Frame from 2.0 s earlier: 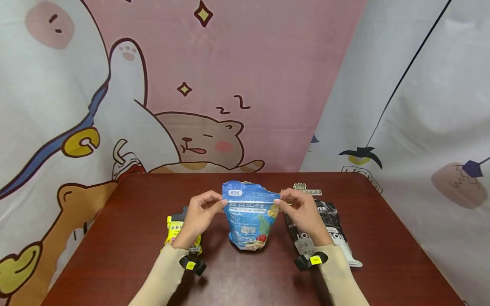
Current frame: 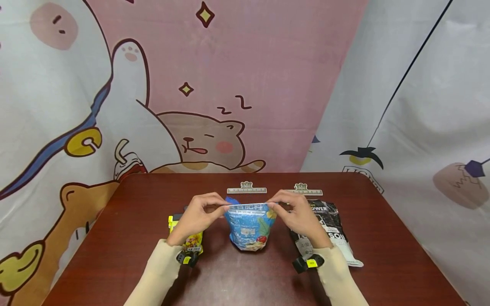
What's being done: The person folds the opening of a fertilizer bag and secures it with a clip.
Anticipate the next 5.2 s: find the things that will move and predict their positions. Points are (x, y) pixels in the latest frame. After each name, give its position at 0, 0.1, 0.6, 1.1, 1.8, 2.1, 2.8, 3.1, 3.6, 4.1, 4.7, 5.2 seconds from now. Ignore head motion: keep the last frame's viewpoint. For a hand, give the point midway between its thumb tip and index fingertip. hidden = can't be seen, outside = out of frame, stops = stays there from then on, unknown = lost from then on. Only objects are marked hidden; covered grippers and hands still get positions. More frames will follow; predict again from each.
left hand: (235, 209) (235, 210) (238, 210) (255, 210) (255, 209) (250, 210) (246, 210) (246, 210) (242, 211) (240, 211) (238, 211) (235, 209)
right hand: (272, 206) (272, 206) (268, 206) (259, 208) (256, 208) (260, 209) (263, 209) (263, 208) (265, 210) (265, 209) (269, 208) (272, 207)

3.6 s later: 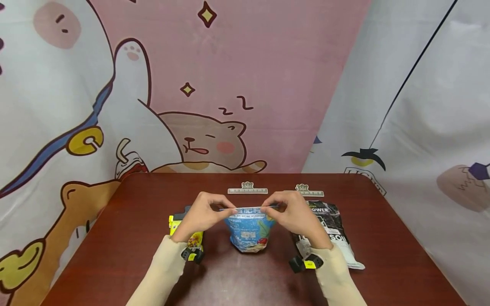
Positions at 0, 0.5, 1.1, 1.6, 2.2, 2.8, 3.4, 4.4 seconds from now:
left hand: (242, 212) (241, 211) (238, 211) (236, 209) stops
right hand: (266, 211) (266, 210) (270, 209) (273, 208) (277, 208) (277, 206) (273, 193) (263, 189)

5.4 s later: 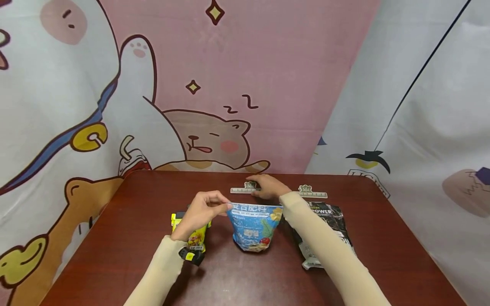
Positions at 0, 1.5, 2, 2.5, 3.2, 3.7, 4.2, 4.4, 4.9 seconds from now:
white piano-key clip: (250, 190) (250, 192) (249, 196) (254, 194) (262, 190) (270, 188) (275, 187) (275, 187) (271, 189)
right hand: (254, 187) (253, 189) (252, 191) (258, 191) (267, 185) (276, 184) (282, 181) (282, 182) (279, 184)

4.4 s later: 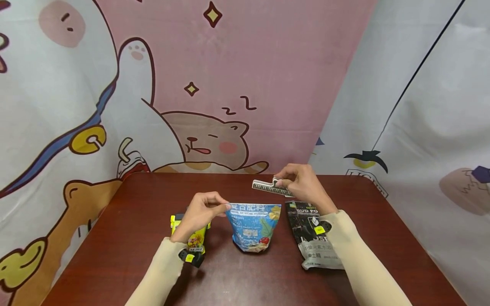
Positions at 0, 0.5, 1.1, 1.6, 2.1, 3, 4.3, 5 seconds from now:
white piano-key clip: (273, 187) (270, 189) (260, 198) (255, 201) (251, 205) (250, 205) (256, 203) (256, 203)
right hand: (281, 182) (277, 184) (267, 193) (262, 197) (257, 199) (254, 201) (281, 207) (281, 211)

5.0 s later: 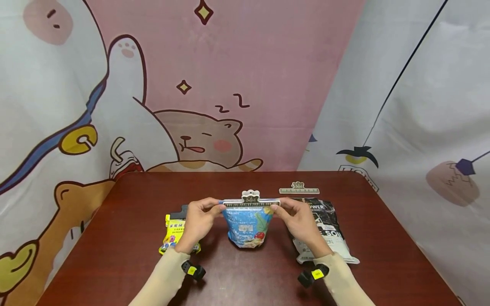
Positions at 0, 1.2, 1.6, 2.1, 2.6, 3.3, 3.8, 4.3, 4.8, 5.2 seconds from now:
blue fertilizer bag: (248, 224) (244, 231) (242, 231) (243, 232) (242, 231) stops
white piano-key clip: (250, 201) (247, 200) (245, 201) (244, 205) stops
left hand: (231, 206) (228, 206) (228, 207) (226, 215) (227, 214) (226, 214) (226, 215) (233, 203) (249, 196) (271, 195)
right hand: (276, 207) (271, 205) (267, 207) (266, 212) (265, 215) (265, 215) (265, 216) (272, 208) (288, 198) (305, 195)

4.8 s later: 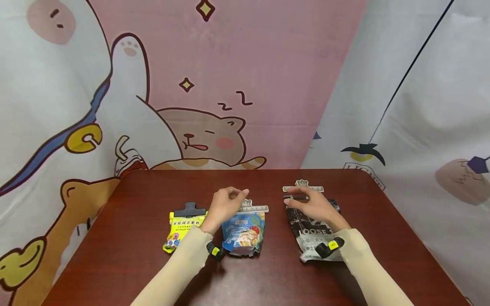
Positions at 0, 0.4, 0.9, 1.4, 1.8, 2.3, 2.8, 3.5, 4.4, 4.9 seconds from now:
black and white soil bag: (320, 229) (320, 229) (320, 229) (320, 229) (320, 229) (323, 227) (324, 227) (323, 226) (325, 223) (327, 220)
left hand: (252, 194) (274, 194) (294, 199) (292, 200) (294, 205) (292, 207) (294, 207) (295, 207) (298, 199) (299, 196)
right hand: (291, 196) (309, 193) (333, 196) (350, 200) (350, 202) (345, 207) (342, 207) (342, 207) (353, 200) (356, 198)

